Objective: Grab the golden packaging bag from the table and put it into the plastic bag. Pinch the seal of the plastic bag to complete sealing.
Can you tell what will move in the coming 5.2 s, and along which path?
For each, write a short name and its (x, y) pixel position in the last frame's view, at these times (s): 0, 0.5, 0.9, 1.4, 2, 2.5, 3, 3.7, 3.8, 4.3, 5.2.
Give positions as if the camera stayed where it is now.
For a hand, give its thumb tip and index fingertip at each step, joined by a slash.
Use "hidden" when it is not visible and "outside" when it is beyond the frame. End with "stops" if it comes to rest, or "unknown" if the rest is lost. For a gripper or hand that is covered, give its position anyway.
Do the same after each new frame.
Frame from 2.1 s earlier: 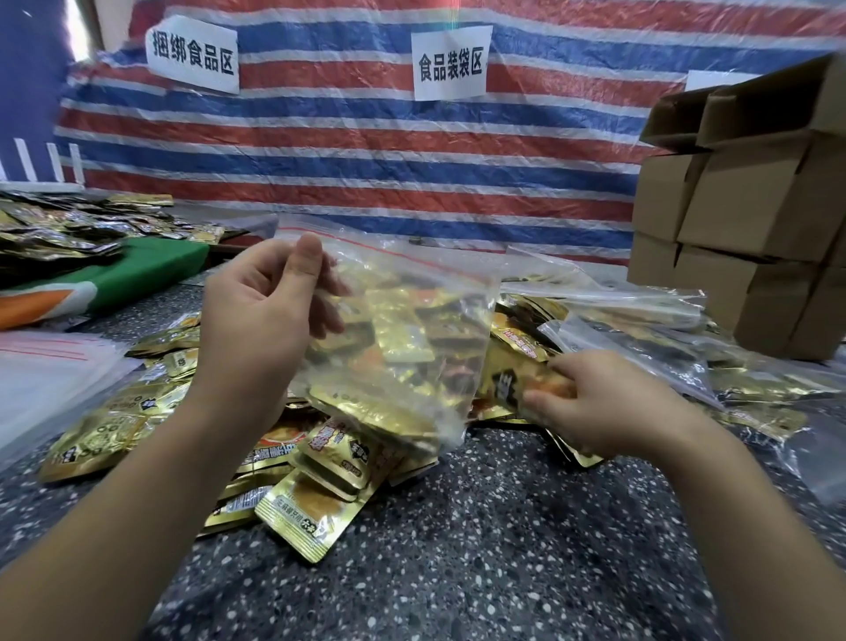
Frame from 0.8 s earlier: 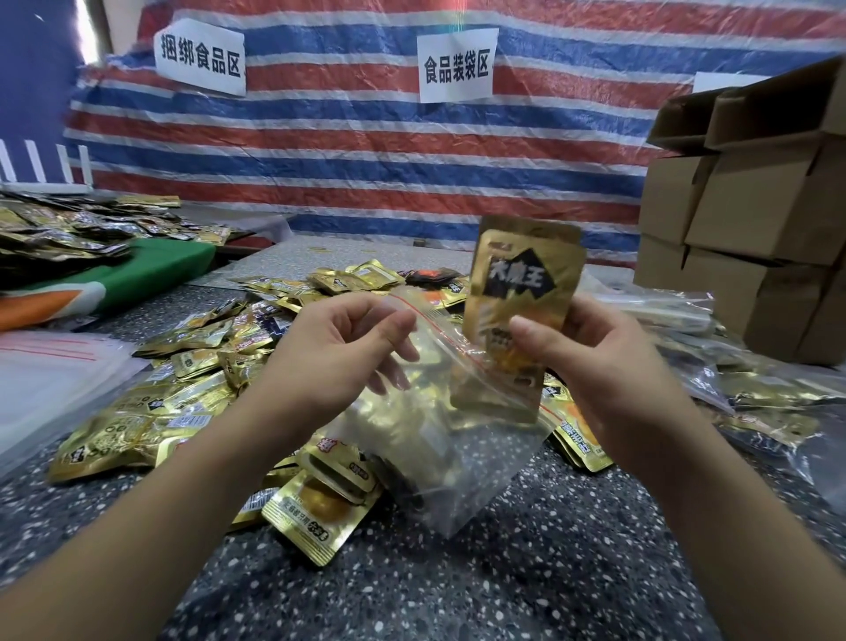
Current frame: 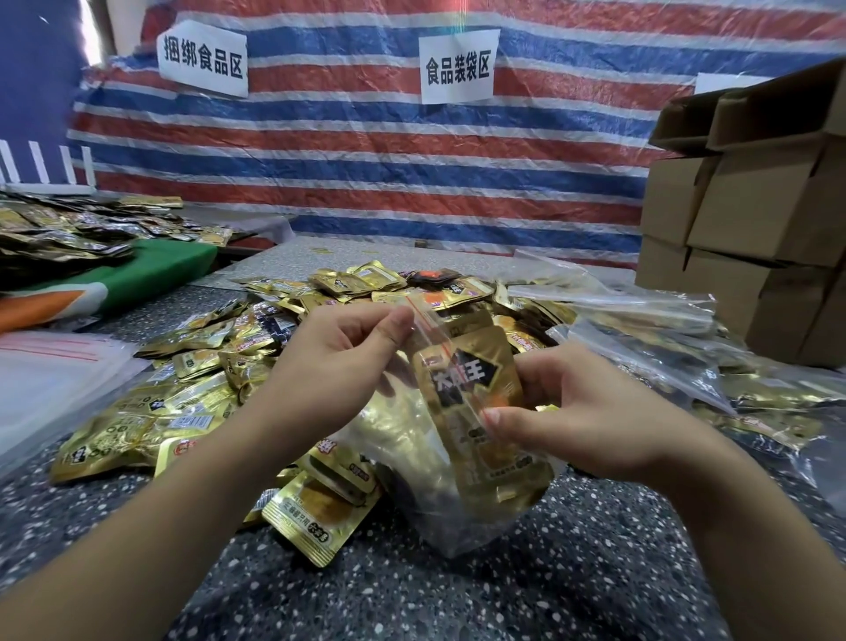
clear zip bag with red seal: (447, 436) (442, 424) (434, 396) (471, 341) (514, 331) (508, 337) (492, 351) (496, 361) (498, 360) (499, 354) (462, 263)
bunch of golden snack packets: (478, 414) (472, 399) (421, 446) (464, 401) (511, 394) (511, 378) (487, 390) (489, 405) (491, 404) (494, 397) (448, 323)
left hand: (409, 305)/(442, 338) (409, 302)/(439, 334) (387, 284)/(415, 322) (404, 237)/(436, 272) (462, 196)/(486, 230) (484, 227)/(488, 252) (475, 235)/(478, 262) (479, 241)/(481, 265) (479, 241)/(482, 263) (485, 227)/(482, 259) (407, 109)/(420, 150)
right hand: (483, 420)/(486, 428) (468, 394)/(479, 393) (467, 388)/(466, 380) (519, 310)/(514, 307) (555, 211)/(554, 206) (493, 230)/(501, 253) (486, 243)/(489, 264) (481, 242)/(489, 266) (480, 242)/(489, 266) (484, 234)/(490, 263) (546, 208)/(551, 228)

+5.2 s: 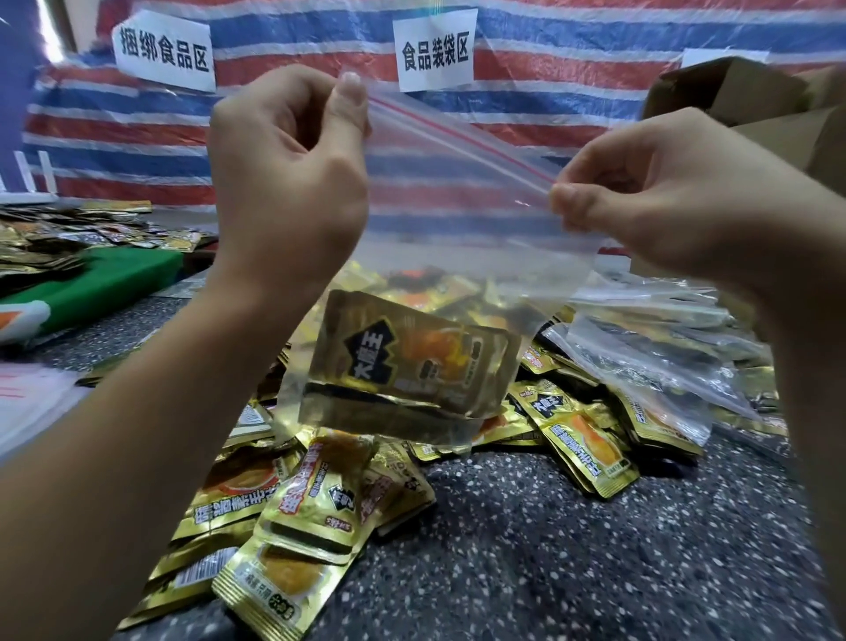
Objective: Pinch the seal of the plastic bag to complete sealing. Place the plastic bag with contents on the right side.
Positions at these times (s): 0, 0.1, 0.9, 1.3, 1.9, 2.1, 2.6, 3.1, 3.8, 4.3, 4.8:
clear zip bag with red seal: (430, 271) (424, 271) (441, 323) (454, 349) (547, 250) (534, 230) (517, 260) (536, 262) stops
bunch of golden snack packets: (407, 367) (395, 368) (422, 396) (438, 386) (507, 273) (496, 248) (497, 286) (489, 263) hidden hidden hidden
left hand: (355, 69)/(376, 123) (347, 76)/(365, 128) (427, 166)/(438, 214) (409, 195)/(425, 229) (419, 202)/(431, 221) (421, 208)/(432, 226) (447, 245)/(453, 271) (443, 242)/(446, 276) (389, 344)/(366, 394) (111, 372)/(71, 373) (75, 399)/(17, 391)
right hand: (539, 192)/(545, 217) (539, 204)/(549, 228) (453, 305)/(456, 271) (465, 301)/(461, 313) (568, 233)/(534, 243) (565, 201)/(524, 204) (527, 246)/(518, 261) (530, 246)/(512, 252) (475, 317)/(488, 345) (431, 369)/(459, 417) (422, 381)/(461, 431)

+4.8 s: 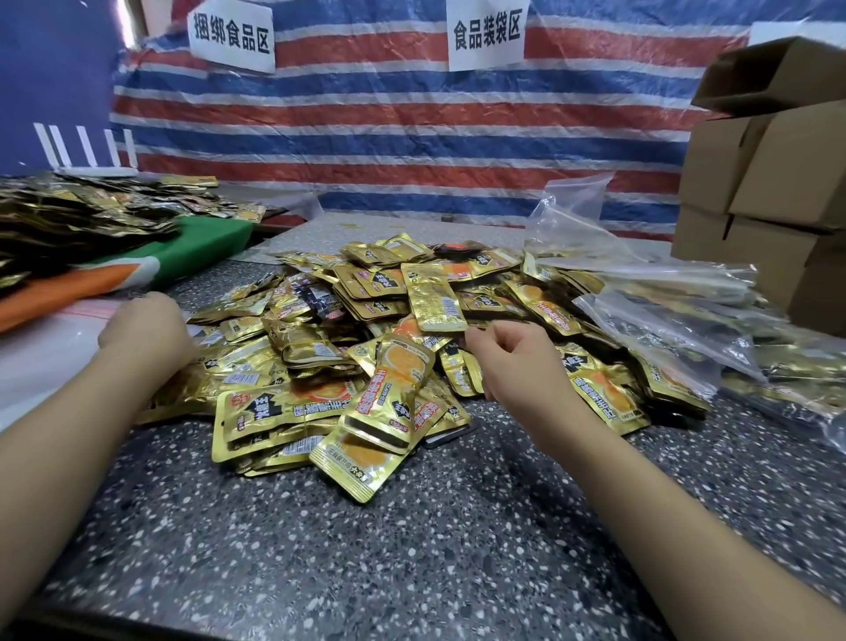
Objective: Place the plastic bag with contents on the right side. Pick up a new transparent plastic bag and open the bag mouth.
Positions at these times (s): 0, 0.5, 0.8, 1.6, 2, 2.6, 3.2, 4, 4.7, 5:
clear zip bag with red seal: (50, 354) (37, 355) (54, 341) (452, 311) (501, 289) (517, 323) (516, 347) (499, 332) (519, 323) (491, 312)
left hand: (192, 332)/(151, 322) (148, 336)/(149, 327) (185, 259)/(182, 251) (521, 366)/(519, 331) (469, 338)/(426, 376) (500, 347)/(485, 371) (519, 381)/(480, 394) (436, 302)/(443, 337) (478, 325)/(464, 346) (410, 250)/(391, 321)
right hand: (467, 326)/(496, 369) (465, 332)/(491, 372) (466, 331)/(492, 373) (513, 324)/(496, 335) (530, 306)/(516, 323) (491, 335)/(500, 351) (493, 359)/(492, 379) (553, 324)/(564, 342) (579, 286)/(568, 334) (625, 305)/(622, 340)

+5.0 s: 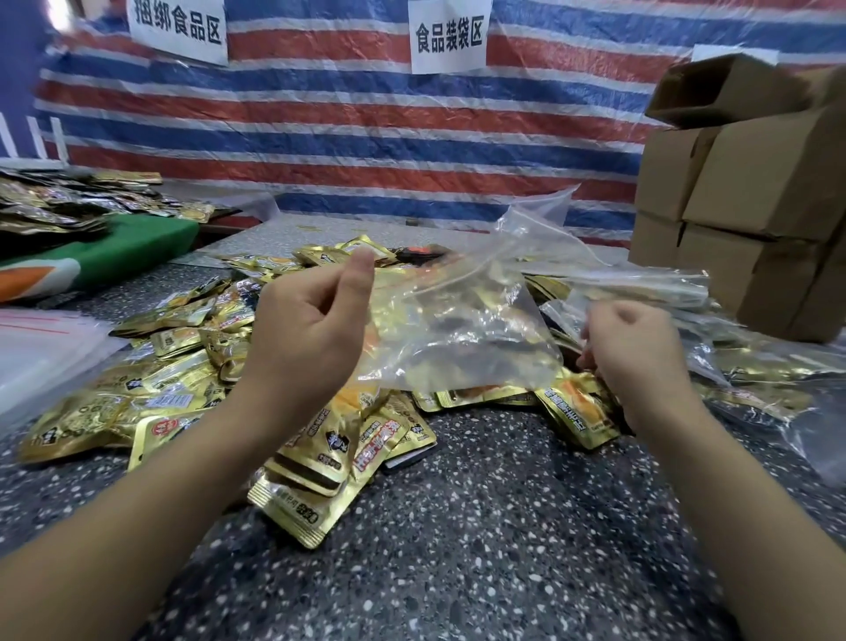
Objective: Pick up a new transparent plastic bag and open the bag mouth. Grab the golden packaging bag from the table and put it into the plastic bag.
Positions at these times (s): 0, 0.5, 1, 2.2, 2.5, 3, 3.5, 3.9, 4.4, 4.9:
clear zip bag with red seal: (456, 324) (451, 386) (475, 406) (462, 411) (458, 414) (444, 382) (476, 369) (461, 326) (457, 358) (446, 359)
bunch of golden snack packets: (576, 406) (573, 382) (569, 360) (484, 362) (477, 397) (429, 406) (484, 395) (465, 373) (453, 447) (450, 442)
left hand: (364, 252)/(344, 333) (387, 268)/(342, 345) (409, 329)/(363, 370) (398, 309)/(375, 357) (415, 294)/(379, 360) (398, 270)/(375, 339) (439, 310)/(460, 346) (419, 283)/(457, 296) (403, 273)/(438, 287) (387, 269)/(417, 291)
right hand: (593, 311)/(591, 348) (517, 413)/(544, 386) (571, 349)/(564, 322) (492, 361)/(485, 328) (487, 397)/(468, 385) (462, 420)/(466, 389) (502, 327)/(503, 333) (500, 262)/(501, 268) (568, 208)/(539, 222) (483, 385)/(470, 346)

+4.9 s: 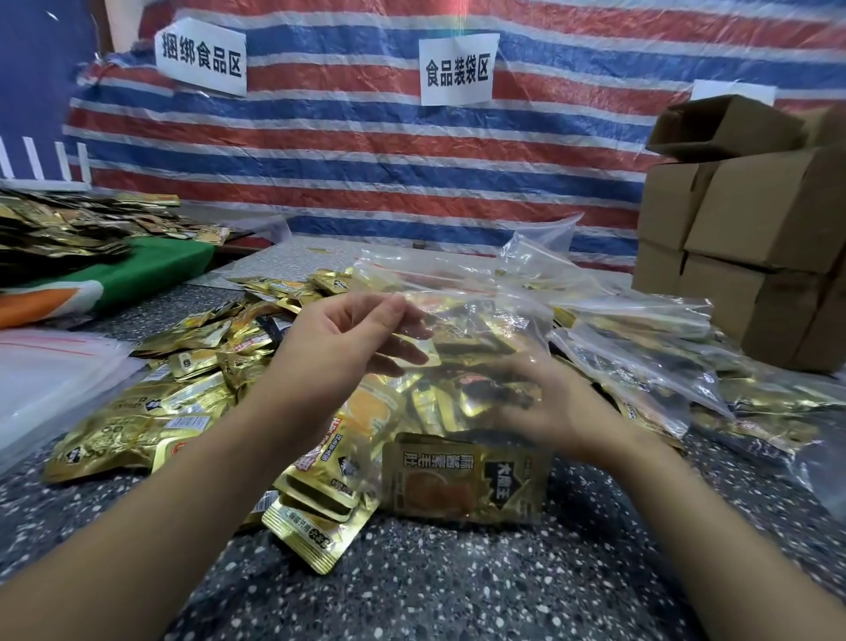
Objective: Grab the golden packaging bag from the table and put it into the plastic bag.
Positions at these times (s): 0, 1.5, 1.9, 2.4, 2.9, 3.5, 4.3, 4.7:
clear zip bag with red seal: (456, 390) (467, 404) (468, 403) (479, 410) (480, 414) (468, 413) (465, 432) (465, 457)
bunch of golden snack packets: (465, 478) (465, 485) (468, 494) (472, 490) (473, 491) (464, 489) (467, 506) (467, 536)
bunch of golden snack packets: hidden (478, 324) (486, 296) (599, 254) (610, 250) (539, 316) (500, 375) (488, 413)
left hand: (401, 303)/(429, 324) (408, 320)/(440, 335) (407, 319)/(440, 327) (433, 326)/(456, 345) (438, 329)/(457, 337) (429, 313)/(457, 345) (435, 316)/(472, 322) (440, 314)/(481, 338)
right hand: (489, 412)/(477, 373) (524, 337)/(492, 353) (509, 341)/(495, 347) (633, 269)/(601, 267) (645, 239)/(624, 230) (561, 296)/(535, 270) (503, 363)/(483, 357) (471, 383)/(477, 383)

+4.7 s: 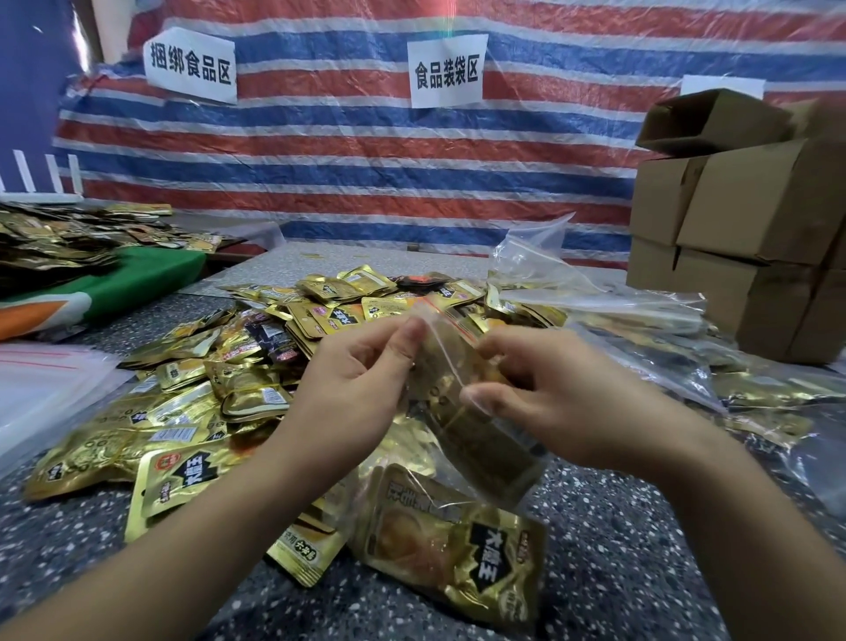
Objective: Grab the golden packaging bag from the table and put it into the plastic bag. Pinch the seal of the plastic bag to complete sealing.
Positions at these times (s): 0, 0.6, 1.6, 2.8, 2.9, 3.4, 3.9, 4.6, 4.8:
clear zip bag with red seal: (449, 463) (452, 446) (453, 422) (471, 388) (468, 389) stops
bunch of golden snack packets: (452, 545) (449, 541) (447, 531) (455, 487) (453, 489) stops
bunch of golden snack packets: (473, 416) (465, 407) (460, 449) (469, 421) (467, 422) (468, 429) stops
left hand: (421, 318)/(464, 340) (396, 290)/(444, 320) (422, 295)/(444, 293) (458, 257)/(456, 283) (455, 258)/(454, 284) (452, 265)/(452, 293) (452, 262)/(452, 290) (452, 260)/(451, 286) (449, 255)/(449, 282)
right hand: (456, 386)/(462, 387) (501, 346)/(483, 351) (479, 292)/(480, 252) (453, 256)/(462, 277) (449, 257)/(459, 279) (448, 263)/(460, 289) (446, 258)/(459, 286) stops

